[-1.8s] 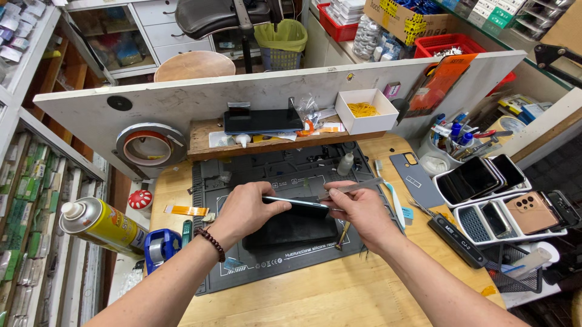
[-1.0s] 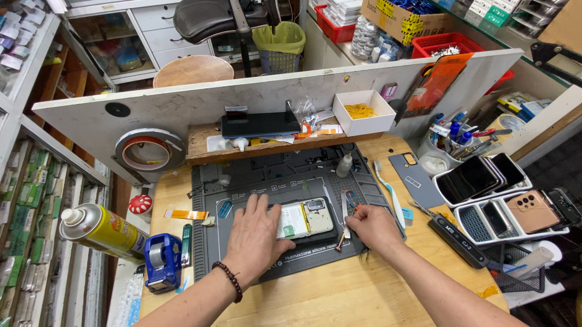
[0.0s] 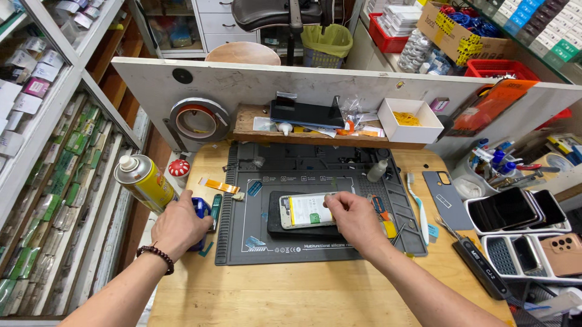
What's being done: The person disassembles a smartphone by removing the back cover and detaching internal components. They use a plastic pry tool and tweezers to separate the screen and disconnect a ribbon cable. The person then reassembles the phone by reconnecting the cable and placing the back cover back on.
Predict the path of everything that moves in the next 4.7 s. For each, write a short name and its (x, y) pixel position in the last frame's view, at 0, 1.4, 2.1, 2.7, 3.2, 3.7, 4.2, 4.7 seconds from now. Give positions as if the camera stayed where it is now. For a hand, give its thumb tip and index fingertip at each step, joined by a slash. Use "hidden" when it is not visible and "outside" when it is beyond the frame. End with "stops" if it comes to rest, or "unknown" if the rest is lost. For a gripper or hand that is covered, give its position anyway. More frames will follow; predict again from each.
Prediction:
blue tape dispenser: (197, 218) (461, 213) (479, 215) (443, 205) (437, 198) stops
white and light blue toothbrush: (418, 206) (442, 227) (448, 236) (431, 211) stops
left hand: (209, 220)/(189, 201) (449, 215)/(422, 188) (466, 223)/(440, 194) (407, 218)/(410, 211) (412, 220)/(408, 214) (412, 218)/(408, 210) stops
right hand: (328, 198)/(327, 210) (437, 242)/(442, 233) (454, 243)/(461, 234) (432, 216)/(429, 223) (423, 214)/(419, 216) (426, 219)/(420, 223) (413, 226)/(410, 231) (409, 226)/(410, 228)

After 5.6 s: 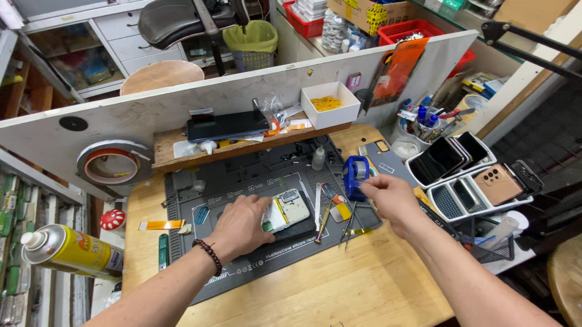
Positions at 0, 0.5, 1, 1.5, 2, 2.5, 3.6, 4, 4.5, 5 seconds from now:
smartphone with exposed battery: (271, 215) (286, 201) (288, 198) (283, 196) (281, 195) (275, 183) (281, 181) (297, 200) (279, 214) (276, 197)
left hand: (271, 240)/(269, 199) (285, 205)/(293, 199) (283, 203)/(291, 194) (272, 183)/(286, 186) (273, 187)/(280, 184) (269, 188)/(268, 181) (262, 185)/(271, 182) (246, 173)/(302, 192) (265, 176)/(298, 195) (263, 164)/(281, 183)
right hand: (362, 186)/(364, 190) (312, 175)/(311, 176) (300, 178)/(299, 179) (297, 175)/(297, 181) (305, 179)/(305, 182) (327, 187)/(320, 191) (351, 177)/(344, 181) (349, 165)/(341, 165) (341, 158)/(339, 156) (317, 193)/(315, 190)

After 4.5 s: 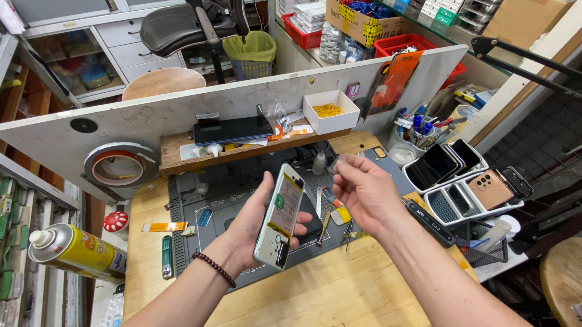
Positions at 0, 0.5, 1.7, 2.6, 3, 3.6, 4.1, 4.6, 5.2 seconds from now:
smartphone with exposed battery: (280, 216) (277, 200) (281, 217) (278, 219) (278, 218) (280, 220) (280, 220) (278, 219) (280, 198)
left hand: (270, 177)/(301, 196) (269, 166)/(285, 185) (297, 205)/(281, 200) (295, 204)/(281, 201) (295, 204)/(280, 201) (296, 205)/(280, 200) (297, 207)/(280, 200) (292, 205)/(277, 202) (269, 166)/(284, 190)
right hand: (342, 161)/(340, 159) (319, 193)/(317, 192) (361, 188)/(361, 189) (361, 192)/(363, 194) (361, 191)/(364, 195) (362, 192)/(359, 192) (360, 192)/(356, 191) (361, 200)/(359, 203) (295, 190)/(290, 196)

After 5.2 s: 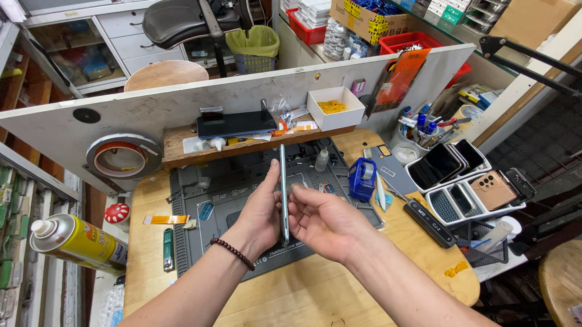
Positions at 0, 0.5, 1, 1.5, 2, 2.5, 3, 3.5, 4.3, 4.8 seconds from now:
smartphone with exposed battery: (284, 194) (283, 193) (285, 192) (288, 193) (290, 193) (290, 191) (304, 191) (294, 193) (278, 221) (280, 219)
left hand: (273, 162)/(288, 186) (273, 160)/(286, 181) (274, 160)/(283, 181) (278, 161)/(287, 178) (282, 162)/(291, 174) (290, 165)/(283, 165) (295, 186)/(268, 147) (264, 165)/(268, 167) (285, 209)/(279, 198) (283, 208)/(279, 198)
right hand: (299, 186)/(295, 192) (293, 193)/(284, 196) (293, 194)/(284, 197) (293, 199)/(303, 193) (300, 192)/(302, 193) (302, 194)/(297, 205) (324, 181)/(322, 175) (313, 211)/(314, 204) (375, 181)/(370, 190) (366, 179)/(366, 186)

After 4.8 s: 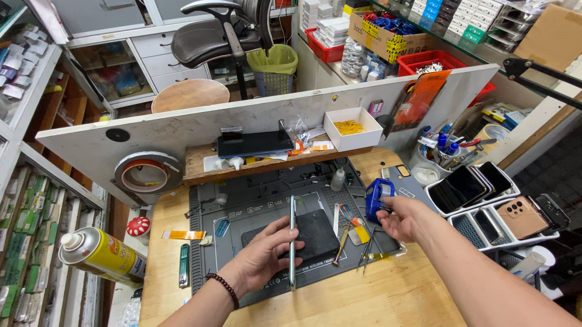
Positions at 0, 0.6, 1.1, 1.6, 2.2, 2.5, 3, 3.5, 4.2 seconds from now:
right hand: (384, 201)/(383, 208) (384, 202)/(383, 209) (385, 208)/(383, 210) (380, 212)/(379, 215) (380, 212)/(380, 216) (379, 211)/(379, 215) (381, 212)/(380, 215) (379, 212)/(379, 215) (369, 213)/(366, 214)

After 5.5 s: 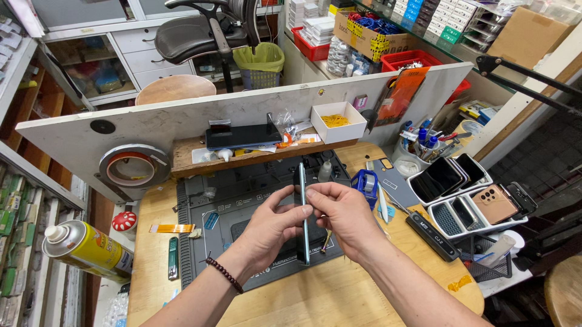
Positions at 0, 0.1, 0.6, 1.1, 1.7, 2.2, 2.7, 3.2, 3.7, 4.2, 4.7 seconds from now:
smartphone with exposed battery: (302, 213) (303, 213) (304, 213) (298, 215) (296, 221) (289, 207) (286, 217) (286, 223) (284, 221) (283, 221) (282, 211)
thin flat metal pry tool: (324, 207) (324, 207) (324, 207) (324, 207) (324, 207) (324, 207) (324, 207) (324, 207) (323, 198) (323, 189) (327, 214)
left hand: (307, 208)/(295, 189) (308, 208)/(297, 188) (312, 209)/(297, 187) (314, 219)/(284, 183) (281, 207)/(253, 174) (251, 184)/(260, 194) (254, 187)/(256, 195) (266, 198)/(263, 216) (261, 198)/(263, 207) (261, 196)/(264, 207) (261, 186)/(264, 199)
right hand: (312, 193)/(308, 193) (311, 193)/(308, 193) (313, 197)/(326, 187) (310, 197)/(312, 203) (321, 213)/(318, 212) (318, 216)/(314, 208) (310, 233)/(310, 219) (334, 213)/(336, 215) (323, 209)/(331, 212) (326, 196)/(324, 201) (320, 232)/(328, 238)

